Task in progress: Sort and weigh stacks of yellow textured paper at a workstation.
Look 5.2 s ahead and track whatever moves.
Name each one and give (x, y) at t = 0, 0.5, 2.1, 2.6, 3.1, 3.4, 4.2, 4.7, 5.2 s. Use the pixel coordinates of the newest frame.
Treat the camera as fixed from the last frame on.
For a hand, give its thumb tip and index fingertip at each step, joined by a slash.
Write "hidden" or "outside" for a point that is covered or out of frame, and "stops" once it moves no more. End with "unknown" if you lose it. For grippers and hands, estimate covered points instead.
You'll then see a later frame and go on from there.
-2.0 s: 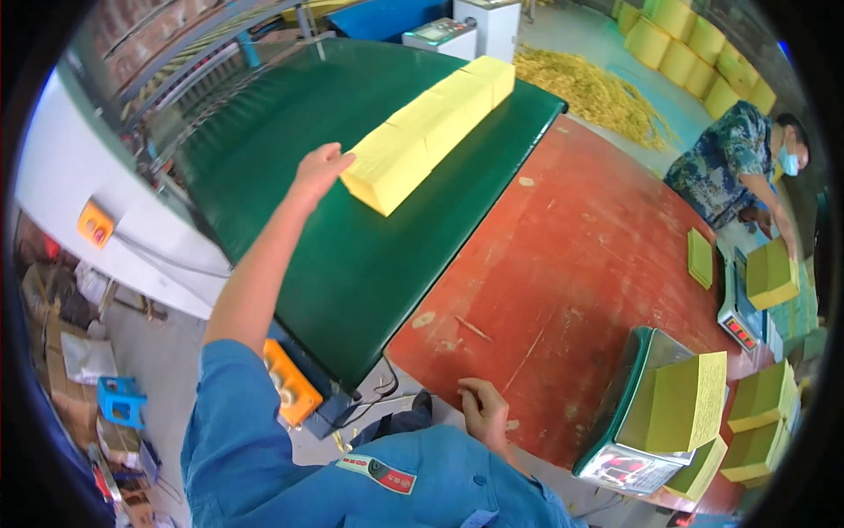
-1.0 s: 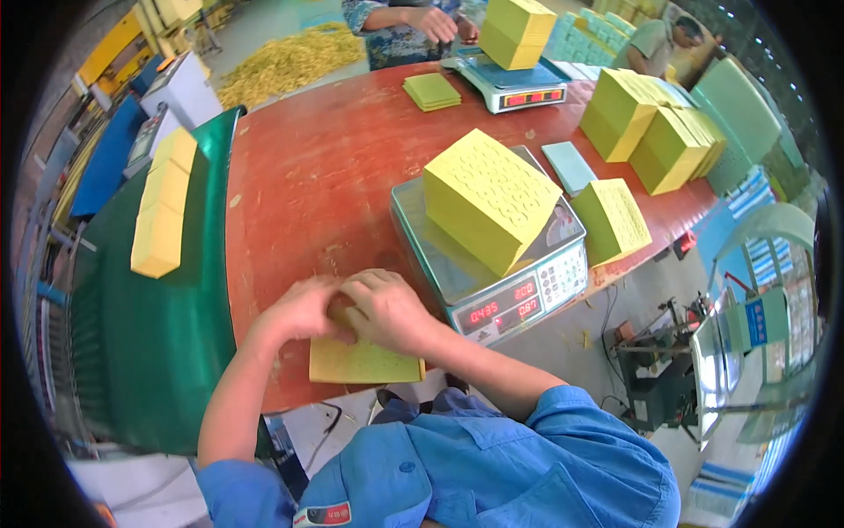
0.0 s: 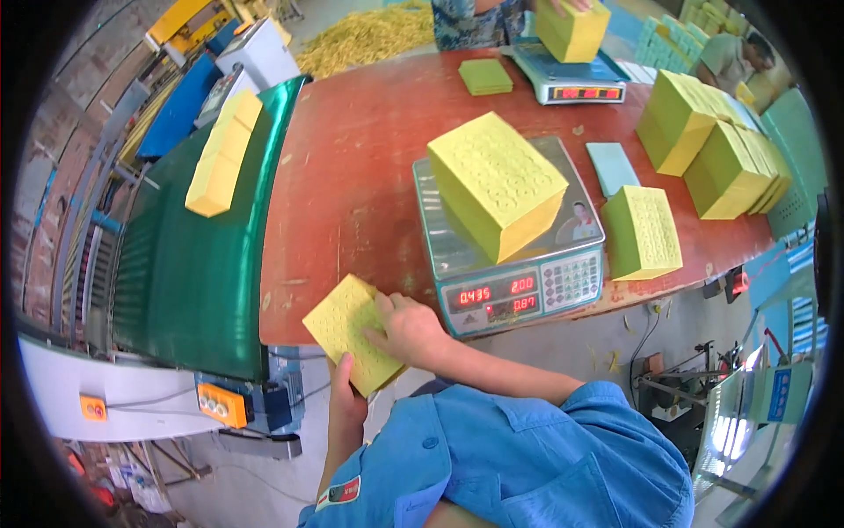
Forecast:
yellow paper stack: (353, 334) (342, 345) (500, 141) (514, 127) (511, 115) stops
left hand: (345, 356)/(344, 336) (336, 369)/(326, 343) (443, 160)/(448, 155) (460, 131)/(478, 134) (348, 286)/(366, 278) (343, 294)/(362, 284) (437, 282)/(455, 278) (654, 279)/(659, 265) (650, 278)/(655, 264)
right hand: (369, 332)/(384, 301) (371, 323)/(376, 294) (540, 140)/(509, 135) (562, 140)/(537, 135) (606, 309)/(595, 288) (598, 313)/(589, 295) (609, 315)/(601, 304) (651, 320)/(646, 310) (670, 301)/(665, 292)

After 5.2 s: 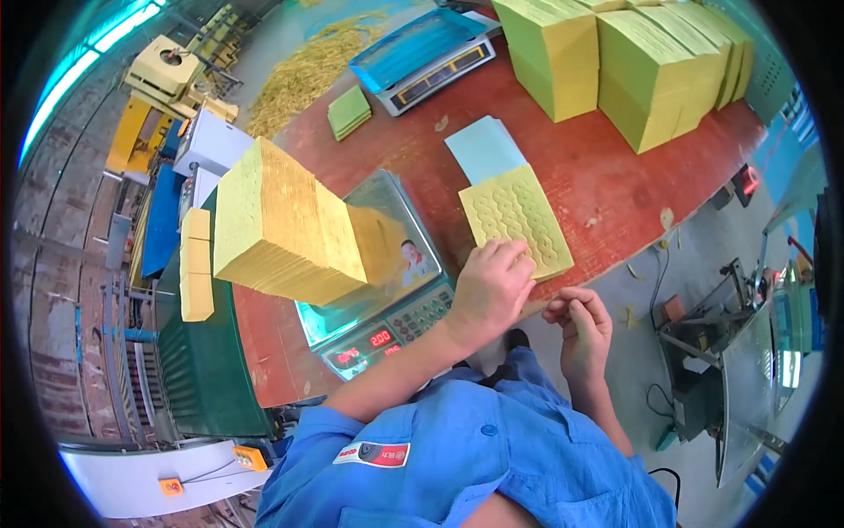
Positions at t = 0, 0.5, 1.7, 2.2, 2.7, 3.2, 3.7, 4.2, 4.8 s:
thin bundle of yellow sheets: (350, 112) (350, 112) (350, 112) (349, 110) (306, 164) (249, 360) (257, 361) (276, 351) (275, 344)
left hand: (529, 286)/(528, 270) (527, 284)/(527, 272) (279, 214)/(279, 213) (357, 132)/(359, 127) (294, 184)/(295, 179) (258, 383)/(252, 374) (270, 374)/(250, 351) (283, 354)/(276, 343) (279, 350)/(276, 338)
right hand: (576, 303)/(565, 294) (582, 289)/(569, 280) (426, 332)/(422, 331) (433, 390)/(432, 381) (430, 394)/(431, 383) (292, 342)/(292, 346) (280, 348)/(270, 341) (298, 347)/(282, 330) (300, 342)/(283, 333)

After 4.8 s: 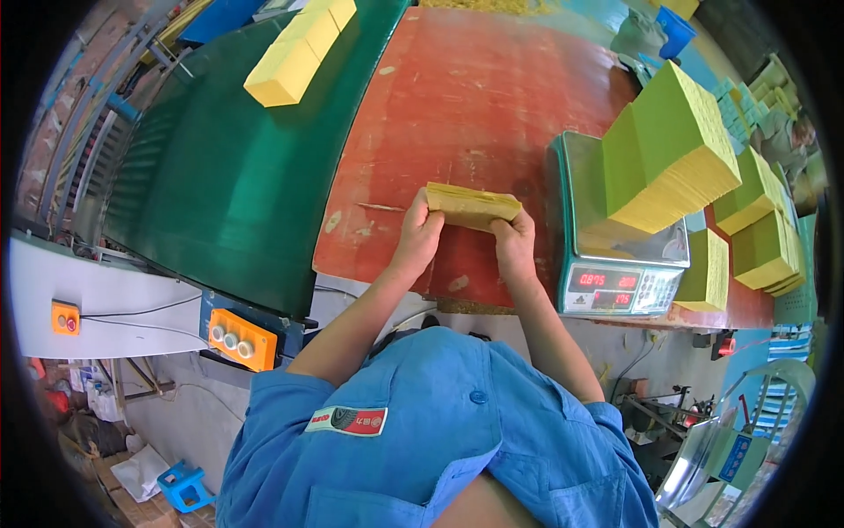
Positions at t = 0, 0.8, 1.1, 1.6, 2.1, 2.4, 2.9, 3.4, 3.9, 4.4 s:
thin bundle of yellow sheets: (472, 207) (483, 246) (542, 189) (717, 151) (712, 109) (708, 114) (704, 116) (714, 121) (714, 121) hidden
left hand: (437, 215)/(446, 198) (435, 212)/(445, 202) (455, 241)/(460, 206) (646, 124)/(641, 127) (675, 70)/(668, 82) (673, 79)/(664, 89) (669, 82)/(657, 91) (650, 70)/(644, 88) (454, 284)/(457, 302) (440, 333)/(445, 349)
right hand: (492, 225)/(482, 201) (506, 237)/(516, 230) (583, 213)/(578, 202) (732, 193)/(725, 169) (728, 136)/(724, 117) (724, 142)/(719, 121) (717, 144)/(713, 130) (734, 165)/(726, 148) (695, 260)/(689, 239) (661, 334)/(658, 322)

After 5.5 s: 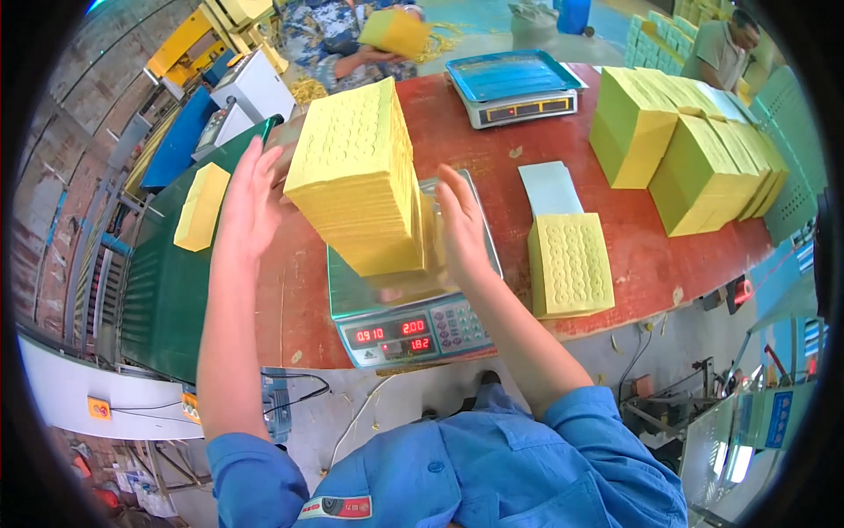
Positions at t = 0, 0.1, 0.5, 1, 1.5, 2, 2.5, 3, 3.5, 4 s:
yellow paper stack: (353, 172) (353, 172) (350, 205) (349, 237) (363, 271) (644, 178) (640, 172) (657, 173) (674, 175) (674, 175)
yellow paper stack: (385, 247) (385, 247) (389, 271) (388, 299) (420, 320) (659, 238) (633, 232) (643, 236) (644, 208) (644, 208)
left hand: (249, 143)/(281, 148) (273, 121)/(301, 134) (307, 172)/(330, 178) (307, 196)/(338, 203) (290, 220)/(324, 214) (602, 140)/(605, 145) (641, 156)/(634, 166) (665, 159)/(650, 170) (614, 219)/(586, 203) (275, 393)/(291, 387)
right hand: (444, 188)/(440, 173) (430, 160)/(425, 151) (419, 183)/(404, 179) (434, 313)/(436, 293) (433, 335)/(418, 317) (677, 252)/(662, 228) (659, 228)/(646, 224) (657, 252)/(663, 247) (667, 250)/(667, 237) (352, 373)/(343, 370)

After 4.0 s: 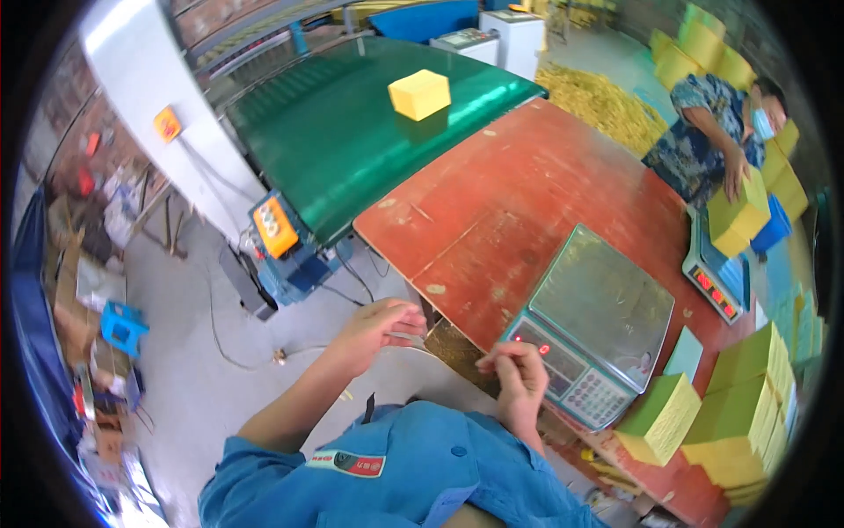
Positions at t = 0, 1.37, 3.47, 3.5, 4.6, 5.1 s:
yellow paper stack: (419, 95) (401, 98) (460, 273) (461, 274) (456, 283) (449, 289)
left hand: (408, 308)/(419, 314) (385, 94)/(395, 91) (429, 262)/(433, 271) (428, 263)/(431, 273) (408, 278)/(429, 288) (410, 284)/(426, 285)
right hand: (506, 360)/(504, 352) (432, 280)/(437, 268) (455, 344)/(472, 330) (455, 343)/(472, 331) (464, 381)/(470, 359) (477, 402)/(473, 388)

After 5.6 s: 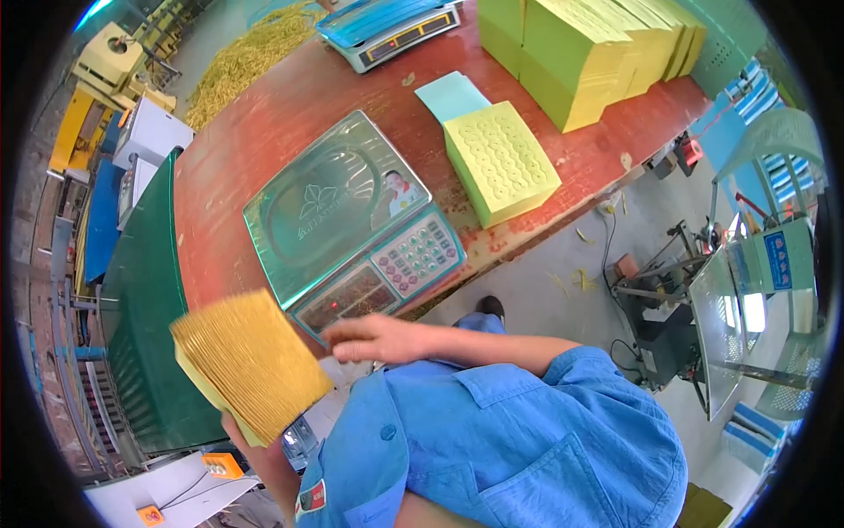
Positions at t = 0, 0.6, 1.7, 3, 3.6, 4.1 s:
yellow paper stack: (248, 366) (449, 117) (428, 128) (334, 165) (295, 189) (286, 194)
left hand: (261, 396)/(246, 374) (451, 106)/(446, 114) (415, 149)/(417, 141) (312, 214)/(320, 202) (280, 253)/(252, 211) (462, 189)/(454, 173)
right hand: (341, 351)/(330, 335) (516, 100)/(499, 109) (524, 125)/(500, 124) (294, 175)/(287, 161) (313, 212)/(295, 190) (562, 143)/(550, 132)

